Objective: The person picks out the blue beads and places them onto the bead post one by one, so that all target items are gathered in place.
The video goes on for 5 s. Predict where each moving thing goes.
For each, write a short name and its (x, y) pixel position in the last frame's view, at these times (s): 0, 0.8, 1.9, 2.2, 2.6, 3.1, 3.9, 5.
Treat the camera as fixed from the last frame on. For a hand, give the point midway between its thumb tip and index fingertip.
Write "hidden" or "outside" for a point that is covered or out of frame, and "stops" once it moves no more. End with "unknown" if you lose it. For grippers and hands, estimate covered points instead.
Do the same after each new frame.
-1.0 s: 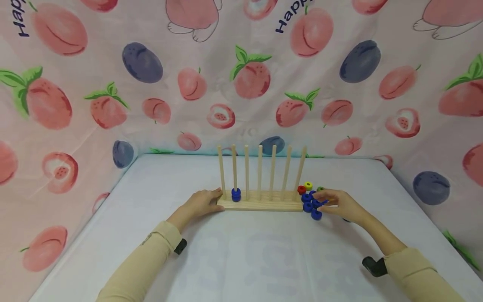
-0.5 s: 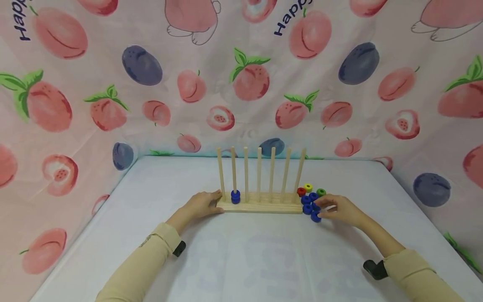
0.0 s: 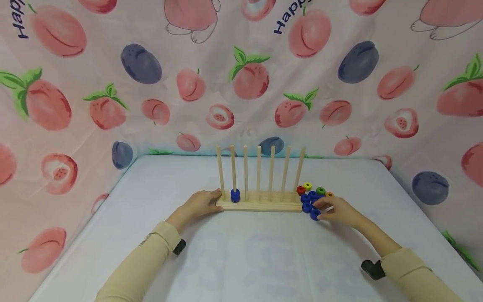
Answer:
blue wooden ring bead: (315, 215) (315, 214) (297, 209) (288, 205) (280, 200) (267, 197) (251, 191) (242, 178)
right hand: (315, 212) (313, 214) (297, 210) (287, 205) (279, 200) (267, 196) (251, 191) (243, 178)

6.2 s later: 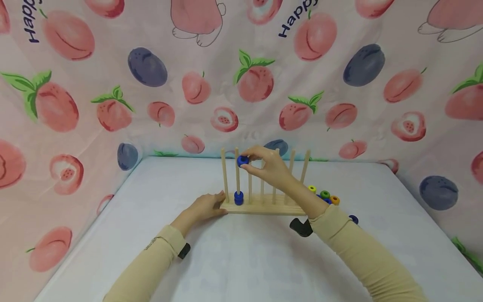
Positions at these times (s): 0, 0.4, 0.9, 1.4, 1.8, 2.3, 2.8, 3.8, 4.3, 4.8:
blue wooden ring bead: (243, 160) (239, 155) (238, 148) (239, 144) (236, 146) (237, 145) (238, 190) stops
right hand: (242, 161) (240, 156) (238, 149) (239, 145) (236, 146) (236, 145) (237, 145) (243, 146) (248, 147) (258, 163)

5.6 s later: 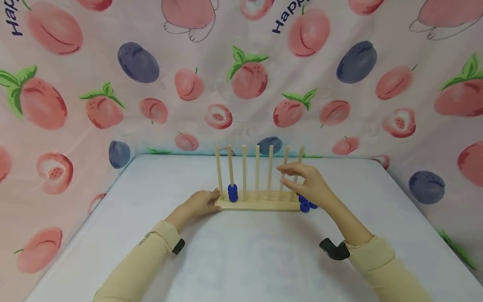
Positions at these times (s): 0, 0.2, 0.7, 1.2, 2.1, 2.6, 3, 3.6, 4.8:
right hand: (281, 175) (287, 178) (297, 184) (301, 190) (305, 201) (308, 202) (305, 205) stops

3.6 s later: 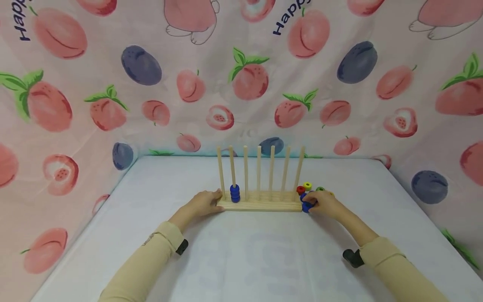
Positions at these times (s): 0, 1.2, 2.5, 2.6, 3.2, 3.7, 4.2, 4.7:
blue wooden ring bead: (306, 207) (306, 206) (302, 209) (299, 210) (288, 210) (279, 206) (268, 201) (262, 194)
right hand: (307, 207) (307, 208) (300, 209) (299, 208) (288, 210) (280, 207) (269, 202) (262, 195)

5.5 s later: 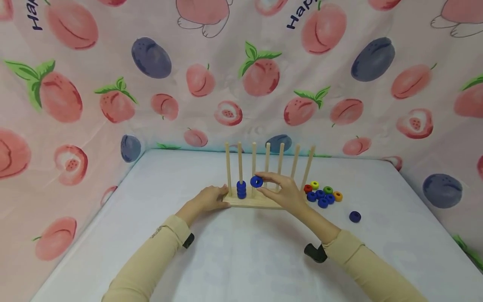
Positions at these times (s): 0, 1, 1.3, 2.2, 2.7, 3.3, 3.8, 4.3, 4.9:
blue wooden ring bead: (257, 181) (246, 160) (244, 149) (239, 139) (239, 142) (240, 142) (240, 144) (241, 180) (241, 180)
right hand: (258, 182) (249, 161) (246, 150) (239, 139) (239, 141) (240, 142) (240, 143) (241, 143) (247, 141)

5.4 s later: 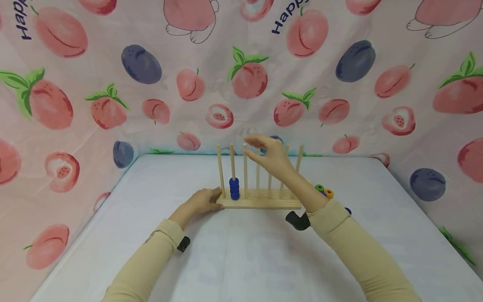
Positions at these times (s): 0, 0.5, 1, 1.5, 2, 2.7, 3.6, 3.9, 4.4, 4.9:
right hand: (246, 146) (259, 160) (273, 170) (290, 179) (307, 181) (314, 190) (311, 198) (313, 200) stops

